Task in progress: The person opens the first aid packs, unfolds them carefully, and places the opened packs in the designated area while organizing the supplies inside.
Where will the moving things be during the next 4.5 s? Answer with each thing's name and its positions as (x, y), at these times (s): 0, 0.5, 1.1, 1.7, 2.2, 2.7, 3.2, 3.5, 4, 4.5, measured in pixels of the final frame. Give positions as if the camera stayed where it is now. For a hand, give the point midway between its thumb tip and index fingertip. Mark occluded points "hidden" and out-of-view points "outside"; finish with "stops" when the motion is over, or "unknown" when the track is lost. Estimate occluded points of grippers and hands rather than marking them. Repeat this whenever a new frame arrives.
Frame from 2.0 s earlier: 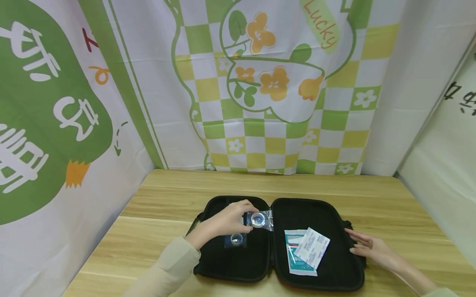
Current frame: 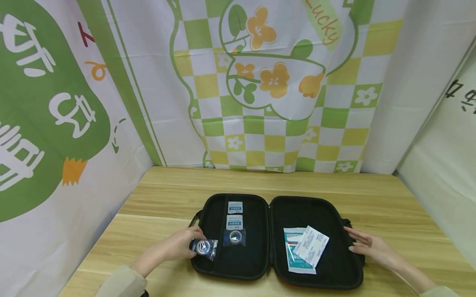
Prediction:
tape roll in clear wrapper: (205, 247) (207, 252) (209, 252) (216, 256) (216, 256) (222, 258) (228, 258) (231, 260) stops
left hand: (204, 246) (209, 250) (212, 249) (220, 253) (216, 249) (218, 251) (221, 251) (224, 252) (222, 252) (217, 243)

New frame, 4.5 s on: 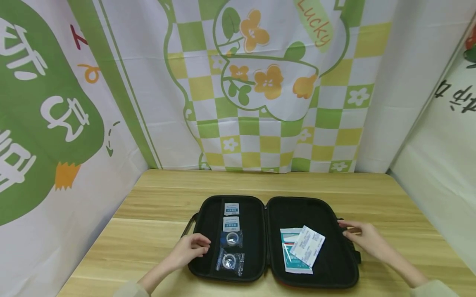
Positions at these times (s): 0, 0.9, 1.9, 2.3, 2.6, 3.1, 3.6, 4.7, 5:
white adhesive bandage pack: (308, 246) (308, 246) (307, 245) (305, 242) (309, 240) (320, 230) (325, 221) (323, 217) (322, 217)
left hand: (214, 245) (201, 236) stops
right hand: (342, 226) (321, 231) (318, 235) (315, 231) (316, 225) (324, 214) (329, 206) stops

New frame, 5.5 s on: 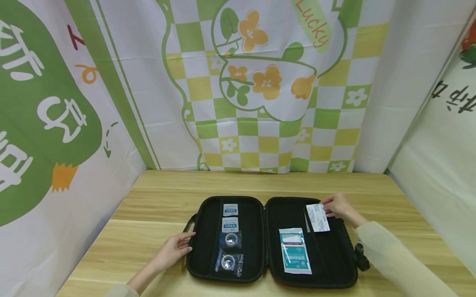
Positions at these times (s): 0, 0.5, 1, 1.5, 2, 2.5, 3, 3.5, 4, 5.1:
white adhesive bandage pack: (317, 218) (308, 219) (307, 220) (300, 220) stops
right hand: (325, 206) (318, 208) (315, 211) (309, 210) (310, 210) (307, 207) (313, 210) (309, 216) (305, 230) (299, 248)

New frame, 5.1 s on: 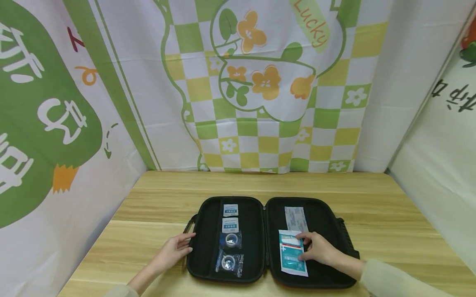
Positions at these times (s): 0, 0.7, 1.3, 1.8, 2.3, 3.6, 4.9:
teal and white packet: (293, 252) (292, 253) (292, 253) (293, 253) (295, 249) (336, 241) (335, 253)
right hand: (299, 248) (295, 247) (295, 243) (294, 243) (298, 243) (339, 231) (338, 243)

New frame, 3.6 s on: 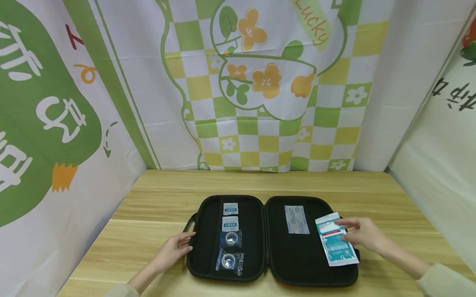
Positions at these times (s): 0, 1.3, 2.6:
teal and white packet: (336, 239) (335, 251) (313, 257)
right hand: (339, 230) (339, 242) (325, 248)

